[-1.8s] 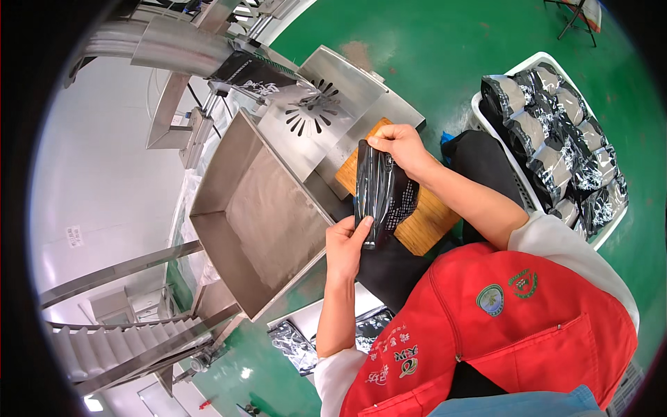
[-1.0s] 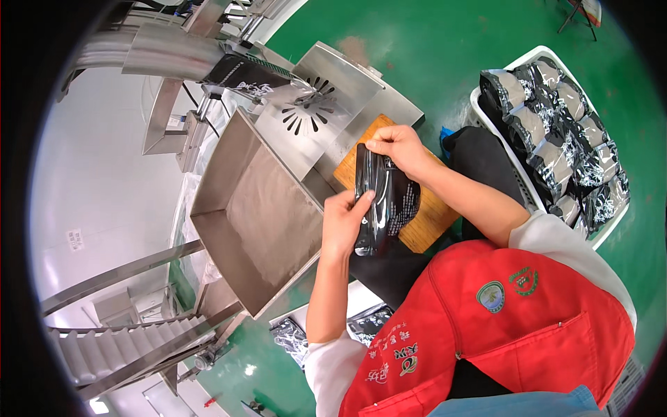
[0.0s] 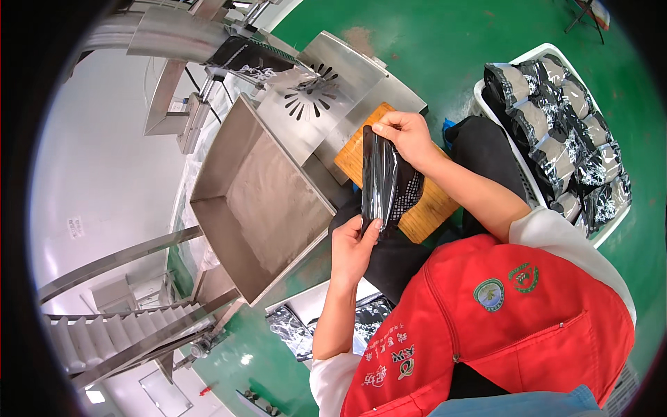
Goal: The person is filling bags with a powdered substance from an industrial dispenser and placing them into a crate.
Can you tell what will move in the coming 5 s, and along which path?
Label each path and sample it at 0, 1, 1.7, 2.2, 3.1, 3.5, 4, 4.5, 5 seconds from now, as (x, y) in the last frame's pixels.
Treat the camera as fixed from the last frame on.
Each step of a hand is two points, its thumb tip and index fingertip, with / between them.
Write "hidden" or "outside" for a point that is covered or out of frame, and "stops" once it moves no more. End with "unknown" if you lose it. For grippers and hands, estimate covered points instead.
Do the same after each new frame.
black printed powder pouch: (388, 179) (400, 171) (464, 119) (596, 177) (583, 188) stops
black printed powder pouch: hidden hidden hidden hidden hidden (364, 333) (359, 331) (337, 315) (286, 273)
left hand: (380, 221)/(382, 231) (443, 202)/(430, 198) (427, 140)/(422, 119) (580, 169)/(572, 146) (329, 286)/(317, 287) (396, 308)/(373, 320) (391, 312)/(371, 327) (387, 262)/(365, 257) (325, 245)/(336, 251)
right hand: (376, 128)/(380, 134) (418, 156)/(421, 148) (490, 37)/(495, 27) (606, 190)/(599, 181) (576, 171)/(589, 162) (584, 144)/(589, 148) (587, 187)/(587, 176) (563, 153)/(561, 142) (341, 274)/(317, 247)

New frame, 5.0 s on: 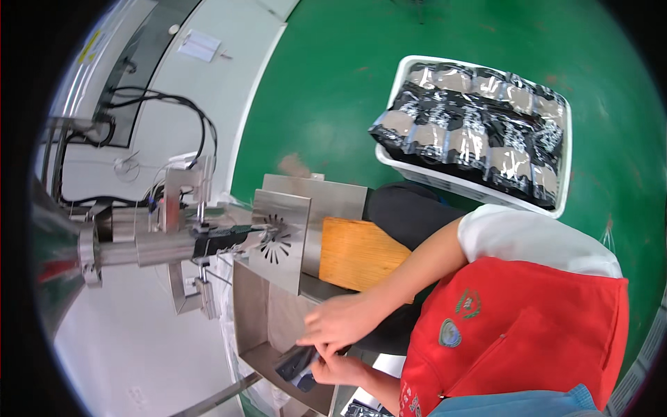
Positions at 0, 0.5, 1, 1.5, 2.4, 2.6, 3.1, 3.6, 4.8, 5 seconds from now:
black printed powder pouch: (229, 241) (229, 241) (229, 241) (229, 241) (229, 241) (229, 241) (229, 241) (226, 252) (345, 284) (345, 284)
black printed powder pouch: (300, 367) (304, 315) (293, 270) (324, 271) (293, 292) (293, 270) (351, 266) (300, 251) (303, 219) (264, 254)
left hand: (316, 339)/(328, 340) (307, 282)/(319, 283) (309, 276)/(317, 281) (397, 264)/(395, 267) (273, 301)/(280, 298) (298, 278)/(303, 284) (248, 268)/(252, 261) (270, 247)/(261, 239) (289, 288)/(275, 283) (257, 264)/(244, 251)
right hand: (328, 352)/(302, 342) (315, 287)/(319, 280) (344, 275)/(335, 276) (316, 294)/(295, 276) (323, 265)/(316, 270) (302, 279)/(300, 268) (327, 235)/(323, 228) (239, 248)/(246, 237) (275, 229)/(269, 227) (222, 252)/(218, 254)

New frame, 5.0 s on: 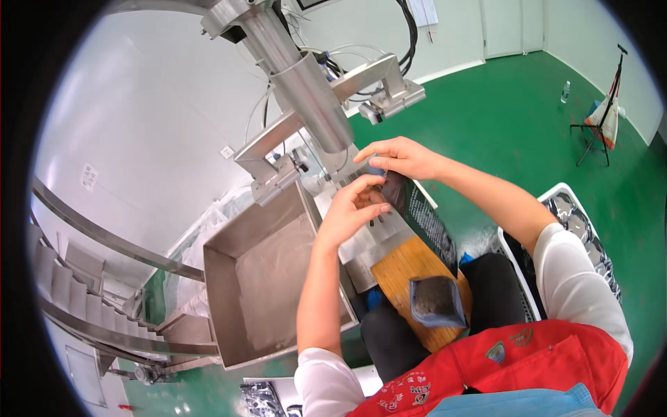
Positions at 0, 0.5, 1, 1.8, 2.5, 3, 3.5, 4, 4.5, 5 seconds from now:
black printed powder pouch: (437, 302) (437, 302) (437, 302) (423, 297) (425, 297) (431, 285) (432, 289) (434, 293) (437, 291) (520, 287)
black printed powder pouch: (415, 211) (367, 171) (352, 158) stops
left hand: (387, 209)/(386, 186) (343, 161)/(343, 164) (318, 191)/(310, 190) (453, 318)/(440, 301) (394, 295)/(394, 289) (403, 316)/(409, 299) (427, 251)/(428, 254) (423, 302)/(426, 308) (409, 323)/(410, 328) (429, 274)/(419, 290)
right hand: (373, 164)/(361, 160) (381, 159)/(382, 143) (370, 159)/(379, 164) (450, 283)/(441, 271) (442, 251)/(441, 260) (437, 234)/(439, 253) (429, 236)/(435, 253) (420, 242)/(423, 251) (426, 240)/(427, 248) (529, 257)/(524, 261)

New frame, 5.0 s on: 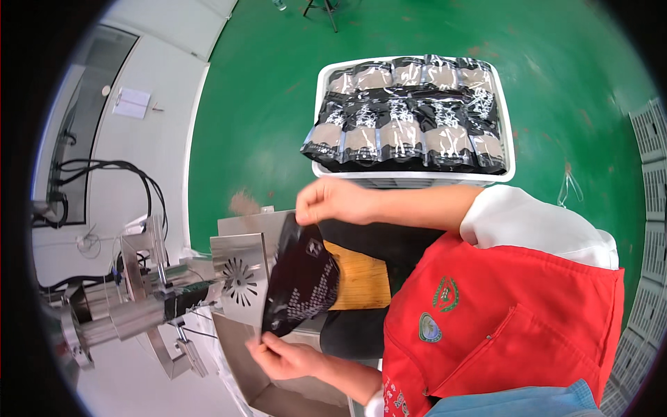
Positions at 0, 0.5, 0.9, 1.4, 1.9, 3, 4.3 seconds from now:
black printed powder pouch: (300, 276) (463, 93) (484, 127) (514, 108) (480, 128) (479, 117) (486, 120)
left hand: (261, 334)/(274, 343) (393, 105)/(394, 123) (417, 146)/(414, 141) (424, 164)/(422, 157) (496, 169)/(456, 125) (321, 368)/(322, 365) (333, 394)/(341, 389)
right hand: (301, 223)/(305, 226) (492, 65)/(495, 68) (503, 92)/(505, 98) (531, 93)/(543, 107) (498, 113)/(506, 128) (467, 126)/(471, 113) (361, 388)/(349, 375)

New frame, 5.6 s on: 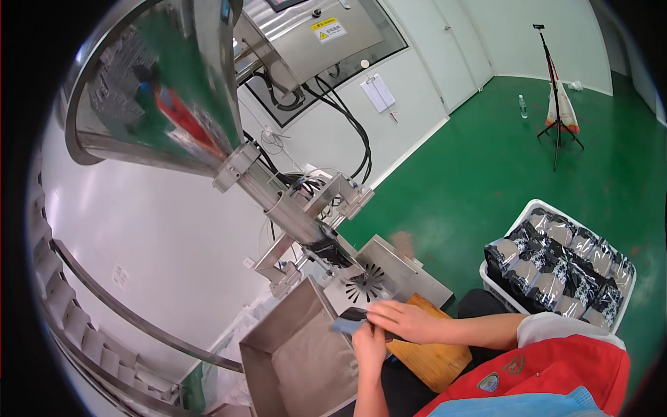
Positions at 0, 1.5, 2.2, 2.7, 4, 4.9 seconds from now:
black printed powder pouch: (333, 253) (333, 253) (333, 253) (335, 257) (403, 337) (403, 337)
black printed powder pouch: (354, 321) (392, 327) (428, 349) (398, 298) (399, 274) (346, 258)
left hand: (381, 321)/(383, 329) (342, 328)/(350, 330) (320, 286)/(320, 281) (366, 279)/(355, 274) (362, 292)/(353, 277) (330, 265)/(324, 260)
right hand: (389, 320)/(384, 312) (445, 319)/(433, 318) (417, 322)/(426, 321) (353, 262)/(364, 255) (352, 259)/(339, 253) (351, 255)/(359, 253)

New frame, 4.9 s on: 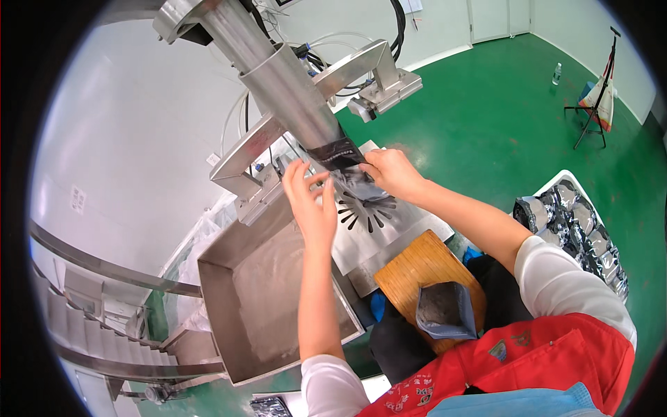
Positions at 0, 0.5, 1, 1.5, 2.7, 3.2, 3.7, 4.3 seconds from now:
black printed powder pouch: (446, 311) (446, 311) (426, 326) (430, 326) (436, 314) (448, 319) (454, 319) (454, 323)
black printed powder pouch: (349, 169) (323, 178) (331, 161) stops
left hand: (332, 179)/(322, 170) (290, 221)/(296, 216) (448, 334)/(431, 321) (417, 324)/(412, 321) (399, 321)/(399, 313) (397, 302)/(417, 301) (433, 276)/(435, 277) (427, 345)/(427, 351)
right hand: (364, 167)/(376, 167) (348, 181)/(356, 185) (453, 297)/(443, 292) (446, 291)/(440, 287) (440, 269)/(443, 276) (429, 256)/(440, 274) (425, 264)/(431, 272) (430, 263)/(437, 271)

